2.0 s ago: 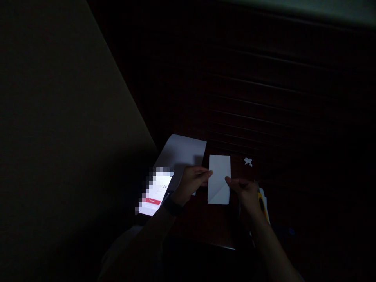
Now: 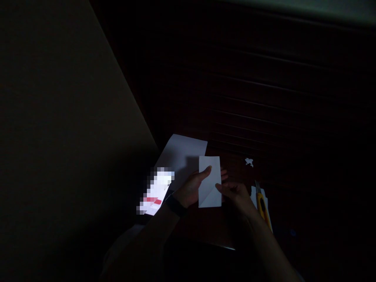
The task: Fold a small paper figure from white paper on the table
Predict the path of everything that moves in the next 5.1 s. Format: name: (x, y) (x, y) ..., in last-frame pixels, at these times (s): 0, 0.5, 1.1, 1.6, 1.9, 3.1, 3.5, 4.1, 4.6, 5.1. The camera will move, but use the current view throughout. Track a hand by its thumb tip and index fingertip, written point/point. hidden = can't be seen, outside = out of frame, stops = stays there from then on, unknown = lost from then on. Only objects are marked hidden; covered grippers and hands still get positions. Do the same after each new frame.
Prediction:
small folded white paper: (210, 182) (208, 181) (203, 175) (210, 181) (208, 181) (206, 173) (213, 180) (215, 191) (215, 193) (215, 199)
left hand: (212, 168)/(221, 167) (211, 168)/(219, 166) (206, 163)/(213, 160) (215, 173)/(219, 171) (216, 177)/(214, 172) (216, 178)/(213, 169) (221, 188)/(219, 177) (223, 201)/(225, 188) (221, 206)/(224, 195) (217, 213)/(222, 205)
right hand: (220, 185)/(220, 194) (219, 187)/(219, 196) (224, 196)/(222, 202) (222, 184)/(217, 180) (220, 185)/(215, 182) (218, 184)/(217, 189) (225, 182)/(223, 181) (233, 179)/(234, 178) (235, 184)/(237, 183) (236, 194)/(239, 192)

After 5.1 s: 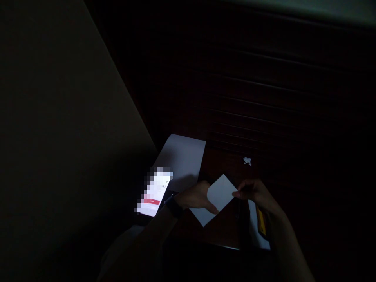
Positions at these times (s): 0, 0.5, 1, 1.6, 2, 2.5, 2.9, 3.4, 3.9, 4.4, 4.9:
small folded white paper: (215, 199) (214, 198) (226, 181) (232, 168) (228, 169) (237, 167) (225, 177) (221, 176) (224, 168) (223, 171) (221, 172)
left hand: (217, 213)/(222, 204) (217, 212)/(221, 202) (220, 196)/(220, 188) (223, 184)/(218, 166) (223, 185)/(220, 174) (218, 183)/(214, 167) (210, 170)/(212, 166) (216, 176)/(216, 177) (216, 177)/(215, 176) (219, 180)/(221, 180) (218, 176)/(219, 173)
right hand: (236, 193)/(239, 192) (245, 184)/(247, 183) (238, 177)/(243, 169) (231, 179)/(232, 182) (228, 179)/(226, 185) (237, 175)/(237, 182) (230, 182)/(232, 186) (231, 178)/(231, 179) (232, 178)/(230, 177) (232, 179)/(232, 177) (231, 178)/(230, 181)

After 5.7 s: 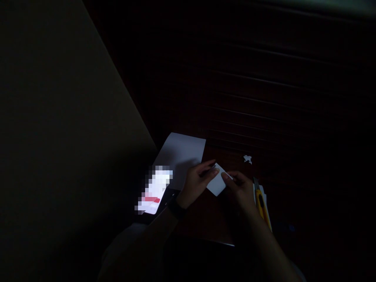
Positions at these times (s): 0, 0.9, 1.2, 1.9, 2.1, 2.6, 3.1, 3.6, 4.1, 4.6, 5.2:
small folded white paper: (217, 180) (221, 186) (218, 184) (220, 184) (220, 185) (220, 185) (220, 187) (222, 188) (222, 187) (222, 188) (219, 185)
left hand: (217, 172)/(216, 161) (214, 173)/(216, 169) (214, 171)/(217, 171) (217, 174)/(218, 170) (217, 174)/(218, 170) (218, 174)/(218, 170) (218, 174)/(219, 173) (219, 176)/(220, 173) (220, 176)/(219, 171) (220, 176)/(221, 175) (216, 173)/(218, 173)
right hand: (227, 176)/(225, 175) (230, 177)/(229, 169) (227, 176)/(225, 175) (228, 175)/(228, 175) stops

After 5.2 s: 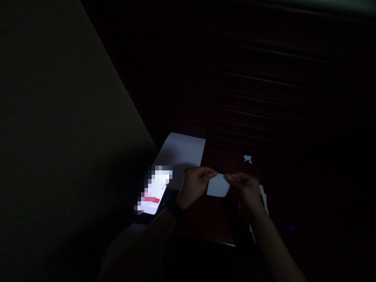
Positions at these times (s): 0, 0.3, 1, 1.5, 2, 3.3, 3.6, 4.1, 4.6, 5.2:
small folded white paper: (219, 185) (219, 187) (222, 187) (221, 187) (220, 184) (217, 182) (215, 192) (210, 196) (211, 193) (210, 188)
right hand: (229, 177)/(229, 177) (230, 176)/(231, 179) (232, 176)/(230, 180) (231, 176)/(228, 179) (229, 176)/(228, 182) (226, 178)/(224, 184) (222, 184)/(221, 191) (216, 186)/(217, 195) (219, 186)/(218, 193) (225, 182)/(221, 182)

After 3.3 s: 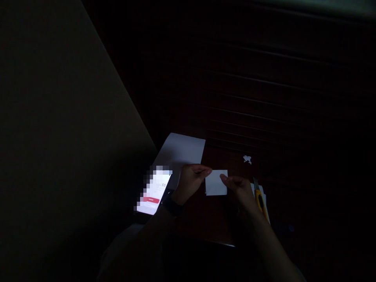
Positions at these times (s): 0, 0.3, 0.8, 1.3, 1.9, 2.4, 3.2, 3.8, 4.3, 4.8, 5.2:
small folded white paper: (216, 183) (215, 192) (209, 196) (210, 193) (210, 188) (209, 193) (216, 182) (221, 190) (222, 189) (224, 188) (219, 196)
left hand: (212, 170)/(212, 170) (217, 176)/(218, 175) (216, 176)/(216, 179) (218, 174)/(217, 179) (214, 173)/(214, 177) (215, 173)/(212, 180) (217, 174)/(216, 174) (221, 182)/(221, 184) (220, 181)/(220, 184) (218, 179)/(218, 181) (221, 180)/(222, 184)
right hand: (225, 178)/(224, 184) (222, 184)/(220, 191) (215, 186)/(216, 195) (218, 187)/(218, 194) (225, 182)/(221, 182) (221, 186)/(217, 189) (226, 178)/(224, 176) (229, 178)/(230, 178) (231, 177)/(232, 179) (239, 173)/(237, 175) (226, 179)/(226, 187)

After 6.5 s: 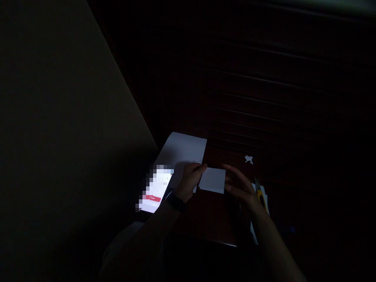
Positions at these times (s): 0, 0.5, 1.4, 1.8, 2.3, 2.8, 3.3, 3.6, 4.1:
small folded white paper: (212, 180) (214, 179) (215, 177) (218, 176) (218, 182) (215, 188) (215, 191) (212, 190) (209, 189)
left hand: (208, 165)/(208, 171) (207, 164)/(207, 171) (216, 172)/(214, 164) (214, 170)/(214, 172) (210, 167)/(215, 166) (219, 174)/(220, 174) (220, 175)/(219, 180) (215, 171)/(214, 178) (217, 175)/(221, 178)
right hand: (229, 185)/(228, 166) (222, 192)/(221, 173) (234, 173)/(227, 170) (227, 177)/(224, 170) (230, 179)/(226, 174) (225, 179)/(223, 179) (225, 181)/(220, 181) (224, 183)/(219, 185) (221, 185)/(220, 181)

